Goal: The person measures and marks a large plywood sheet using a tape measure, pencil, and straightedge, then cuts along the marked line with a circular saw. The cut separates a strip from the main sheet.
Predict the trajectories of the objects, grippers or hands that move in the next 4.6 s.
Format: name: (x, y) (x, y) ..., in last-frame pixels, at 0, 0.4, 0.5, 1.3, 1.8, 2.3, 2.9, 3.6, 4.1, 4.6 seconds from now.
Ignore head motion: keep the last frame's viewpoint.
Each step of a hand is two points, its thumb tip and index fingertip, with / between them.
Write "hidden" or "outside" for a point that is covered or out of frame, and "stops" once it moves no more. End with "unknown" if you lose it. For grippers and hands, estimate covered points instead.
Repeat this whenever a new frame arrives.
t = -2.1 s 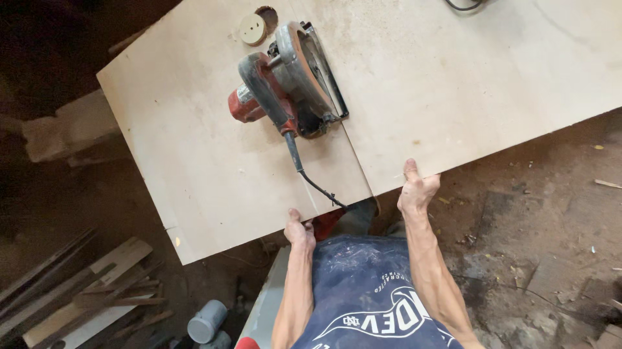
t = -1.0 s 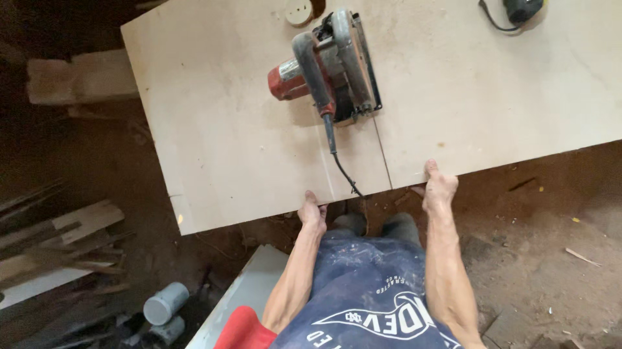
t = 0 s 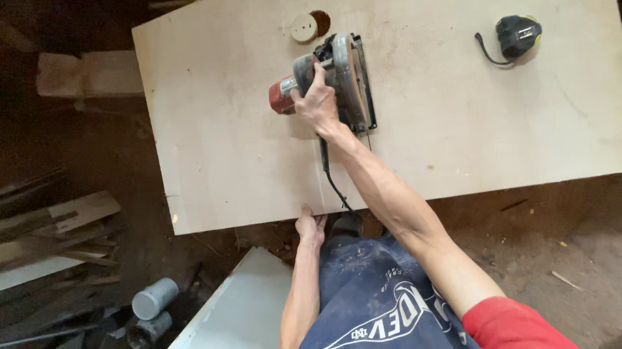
red and grey circular saw: (330, 83) (335, 53) (335, 53) (335, 53) (335, 53) (335, 53) (335, 53) (335, 53) (355, 56) (349, 45)
large plywood sheet: (384, 87) (378, 104) (387, 96) (389, 71) (381, 54) (382, 52) (393, 48) (406, 55) (423, 46) (423, 46)
left hand: (302, 205)/(309, 203) (286, 205)/(293, 205) (283, 204)/(293, 208) (294, 198)/(311, 207) (302, 187)/(318, 196) (302, 182)/(318, 192) (290, 172)/(303, 185) (335, 141)/(322, 117) (340, 151)/(321, 121) (347, 138)/(326, 112)
right hand: (293, 87)/(319, 56) (415, 140)/(438, 133) (484, 163)/(510, 173) (517, 131)/(514, 132) (531, 86)/(528, 88) (518, 88)/(507, 98) (508, 114)/(488, 131) (511, 126)/(507, 149) (324, 39)/(348, 28) outside/(339, 4)

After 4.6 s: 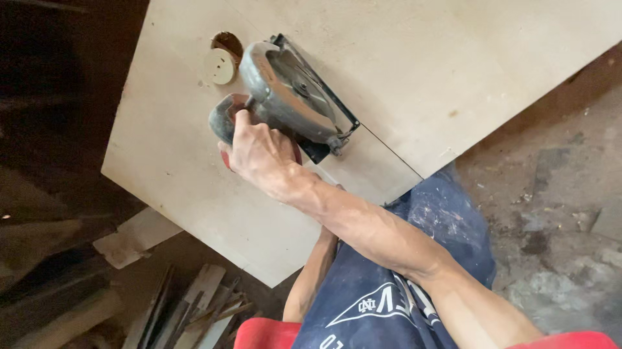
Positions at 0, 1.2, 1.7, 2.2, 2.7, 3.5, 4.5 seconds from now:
right hand: (223, 144)/(245, 124) (227, 142)/(249, 121) (233, 145)/(253, 125) (236, 147)/(257, 125) (240, 145)/(260, 125) (237, 139)/(254, 116) (240, 141)/(254, 115)

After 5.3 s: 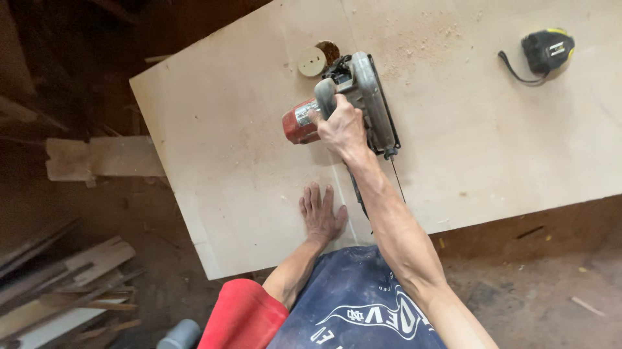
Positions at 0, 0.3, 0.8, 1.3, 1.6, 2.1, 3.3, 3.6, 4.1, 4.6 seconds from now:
red and grey circular saw: (348, 105) (351, 150) (470, 260) (553, 342) outside outside (530, 241) (492, 230) (461, 232) (461, 232)
left hand: (343, 210)/(328, 187) (346, 207)/(331, 186) (404, 239)/(390, 204) (395, 212)/(401, 195) (376, 226)/(386, 210) (367, 245)/(371, 227) (505, 280)/(501, 272) (480, 271)/(477, 265) (472, 270)/(469, 264) (414, 245)/(408, 238)
right hand: (310, 112)/(329, 101) (329, 142)/(344, 129) (452, 236)/(461, 222) (524, 302)/(532, 290) outside/(548, 346) outside (486, 244)/(487, 229) (459, 240)/(460, 229) (444, 274)/(443, 266) (464, 238)/(461, 227)

